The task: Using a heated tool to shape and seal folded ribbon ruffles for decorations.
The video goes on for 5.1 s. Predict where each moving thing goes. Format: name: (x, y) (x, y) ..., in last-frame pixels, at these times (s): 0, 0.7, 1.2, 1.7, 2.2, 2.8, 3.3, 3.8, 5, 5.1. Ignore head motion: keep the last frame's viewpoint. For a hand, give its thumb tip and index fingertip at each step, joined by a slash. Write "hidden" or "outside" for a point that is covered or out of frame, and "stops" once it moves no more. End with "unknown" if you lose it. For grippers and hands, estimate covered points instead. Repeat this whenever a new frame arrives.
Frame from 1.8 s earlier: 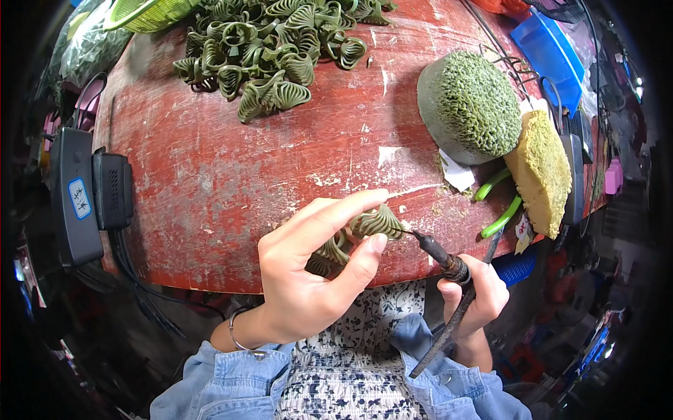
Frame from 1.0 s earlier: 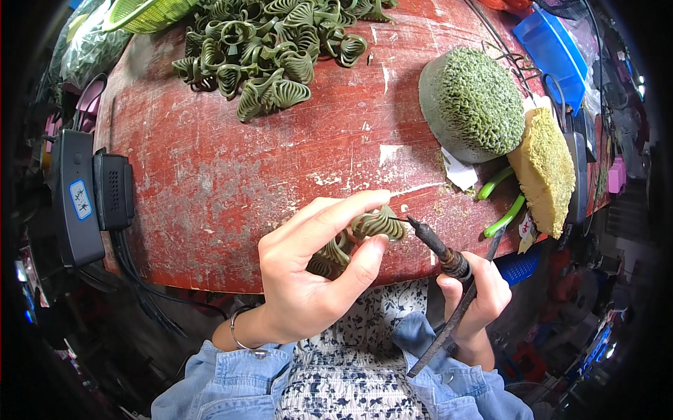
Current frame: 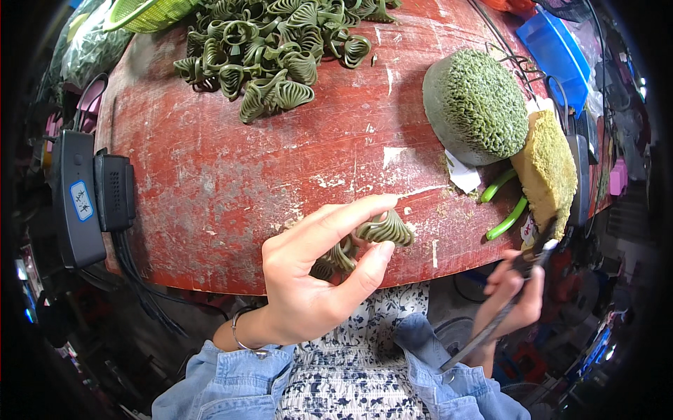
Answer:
soldering iron: (529, 258) (453, 268) (452, 268) (449, 264) (452, 268) (479, 202) (390, 21) (518, 216) (493, 222) (493, 223)
flat metal file blade: (492, 323) (461, 315) (462, 316) (462, 314) (462, 315) (460, 314) (429, 131) (510, 351) (520, 280) (511, 273)
green ribbed ruffle piece: (386, 229) (384, 229) (379, 228) (380, 227) (378, 225) (330, 212) (298, 233) hidden hidden hidden
green ribbed ruffle piece: (354, 49) (354, 49) (354, 49) (354, 49) (354, 49) (354, 49) (344, 58) (384, 235) (370, 241) (374, 241)
bunch of green ruffle pieces: (335, 259) (336, 259) (330, 261) (332, 258) (330, 257) (311, 256) (285, 265) (322, 260) (327, 269) (330, 271)
left hand: (367, 246)/(377, 200) (366, 247)/(377, 200) (364, 243)/(374, 197) (362, 242)/(372, 198) (364, 241)/(369, 196) (327, 229)/(343, 184) (272, 230)/(296, 249) (385, 271)/(362, 187) (382, 283)/(381, 254) (385, 277)/(384, 247)
right hand: (518, 274)/(512, 255) (433, 292)/(462, 263) (428, 288)/(462, 263) (427, 285)/(461, 260) (431, 288)/(461, 263) (441, 237)/(460, 221) (383, 61)/(376, 55) (454, 280)/(432, 251) (461, 267)/(438, 255) (460, 249)/(441, 234)

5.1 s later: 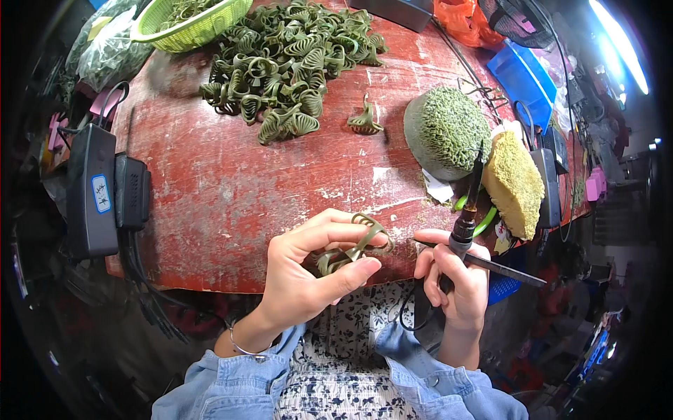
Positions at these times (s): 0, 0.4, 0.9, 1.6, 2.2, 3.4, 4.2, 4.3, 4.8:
soldering iron: (465, 225) (489, 259) (481, 256) (496, 273) (496, 262) (501, 273) (467, 240) (469, 242) (475, 265)
flat metal file blade: (486, 265) (498, 274) (502, 260) (519, 283) (483, 245) (432, 258) (441, 224) (441, 224) (455, 236)
green ribbed ruffle piece: (368, 235) (373, 242) (373, 242) (377, 247) (381, 243) (393, 246) (399, 253) stops
bunch of green ruffle pieces: (333, 261) (329, 261) (335, 264) (337, 263) (344, 271) (325, 261) (330, 262) stops
left hand: (378, 264)/(375, 241) (382, 272)/(370, 244) (391, 274)/(369, 246) (393, 280)/(373, 252) (389, 266)/(381, 249) (368, 248)/(367, 234) (376, 267)/(390, 263) (376, 268)/(390, 265) (379, 256)/(378, 215)
right hand: (438, 248)/(422, 238) (440, 265)/(428, 245) (415, 251)/(412, 250) (429, 259)/(416, 251) (434, 252)/(424, 244) (459, 260)/(438, 245) (417, 269)/(402, 259) (415, 270)/(402, 258) (409, 279)/(401, 257)

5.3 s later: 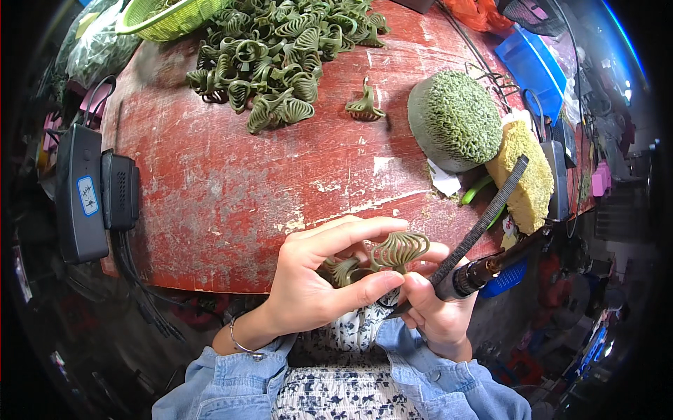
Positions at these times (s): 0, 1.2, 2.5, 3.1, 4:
soldering iron: (483, 271) (537, 272) (430, 256) stops
flat metal file blade: (473, 235) (529, 270) (450, 300) stops
green ribbed ruffle piece: (399, 250) (399, 246) (375, 222) stops
bunch of green ruffle pieces: (341, 270) (341, 269) (328, 256) stops
left hand: (396, 277)/(397, 221) (398, 271)/(400, 221) (371, 239)/(380, 190) (365, 242)/(374, 194) (359, 238)/(371, 194)
right hand: (401, 280)/(401, 251) (495, 251)/(502, 243) (410, 275)/(438, 256) stops

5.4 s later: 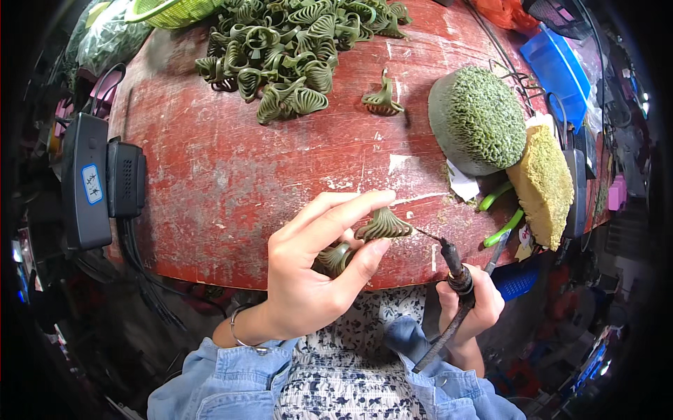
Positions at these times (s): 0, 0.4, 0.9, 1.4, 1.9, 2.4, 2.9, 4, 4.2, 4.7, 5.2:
soldering iron: (456, 270) (470, 263) (503, 129) (428, 88) (457, 166) (503, 216) (490, 234) (494, 302) (488, 315) (509, 294) (490, 307)
flat metal file blade: (460, 313) (467, 309) (495, 259) (436, 198) (445, 288) (477, 314) (495, 275) (467, 279) (472, 290) (503, 260) (498, 258)
green ribbed ruffle piece: (384, 226) (383, 219) (320, 200) (268, 209) (261, 214) hidden hidden hidden hidden hidden hidden
green ribbed ruffle piece: (382, 101) (382, 101) (382, 101) (356, 87) (363, 153) (388, 242) (371, 240) (382, 239) (383, 240) (380, 251) (390, 260)
bunch of green ruffle pieces: (334, 258) (333, 254) (316, 252) (296, 248) (293, 247) (325, 271) (328, 268) (334, 268) (332, 266) (341, 274) (338, 272)
left hand: (381, 244)/(384, 197) (383, 240)/(379, 193) (299, 203)/(333, 161) (292, 190)/(313, 208) (292, 200)/(315, 173) (365, 250)/(408, 216) (368, 254)/(373, 235) (385, 253)/(382, 240) (385, 255)/(380, 242) (381, 266)/(369, 219) (378, 265)/(380, 239)
right hand: (428, 282)/(457, 268) (437, 278)/(459, 266) (459, 153)/(451, 146) (401, 124)/(398, 113) (407, 190)/(408, 180) (437, 262)/(437, 240) (447, 254)/(433, 228) (421, 263)/(426, 248) (424, 263)/(436, 245) (442, 269)/(433, 248) (419, 289)/(409, 267)

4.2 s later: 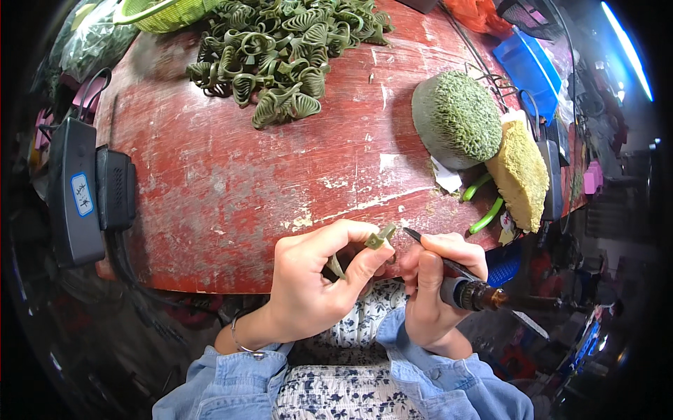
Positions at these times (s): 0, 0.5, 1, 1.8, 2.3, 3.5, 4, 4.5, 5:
soldering iron: (486, 296) (502, 275) (487, 288) (475, 271) (480, 282) (501, 260) (472, 246) (444, 257) (435, 255)
flat metal file blade: (468, 275) (493, 246) (488, 244) (464, 234) (469, 240) (514, 288) (469, 307) (458, 298) (457, 295)
green ribbed ruffle piece: (382, 238) (381, 248) (391, 256) (407, 258) (397, 258) (405, 260) (416, 263) (389, 219) (388, 216)
bunch of green ruffle pieces: (334, 268) (345, 274) (341, 273) (336, 313) (322, 268) (340, 286) (353, 295) (344, 255) (345, 253)
left hand: (383, 252)/(377, 240) (381, 262)/(369, 219) (377, 262)/(379, 238) (375, 267)/(395, 258) (374, 260)/(371, 224) (396, 281)/(390, 233) (407, 286)/(407, 235) (385, 240)/(386, 193) (387, 236)/(382, 191)
right hand: (421, 256)/(430, 239) (439, 259)/(427, 242) (420, 280)/(408, 261) (424, 283)/(403, 266) (409, 289)/(404, 262) (469, 252)/(489, 243) (458, 260)/(455, 235) (431, 281)/(441, 260) (420, 280)/(441, 255)

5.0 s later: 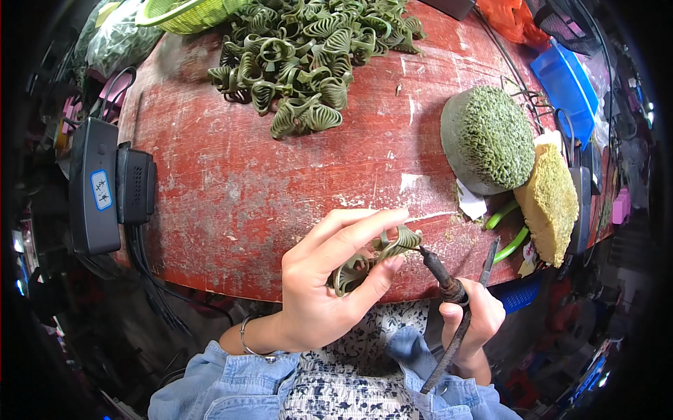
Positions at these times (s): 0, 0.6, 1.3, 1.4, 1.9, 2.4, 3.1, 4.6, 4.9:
soldering iron: (447, 281) (448, 282) (447, 279) (456, 282) (554, 265) (446, 283) (448, 278) (448, 284) (446, 286)
flat metal file blade: (462, 325) (461, 326) (460, 326) (461, 328) (531, 316) (461, 324) stops
left hand: (396, 261)/(395, 215) (391, 257)/(395, 215) (387, 259)/(393, 215) (388, 261)/(393, 215) (381, 261)/(387, 216) (380, 256)/(385, 213) (379, 254)/(387, 212) (384, 257)/(383, 212) (383, 256)/(382, 211)
right hand: (427, 305)/(454, 282) (429, 306)/(453, 282) (423, 302)/(452, 282) (430, 303)/(453, 284) (548, 271)/(541, 276) (426, 305)/(454, 282) (425, 299)/(454, 278) (426, 307)/(455, 282) (421, 307)/(452, 282)

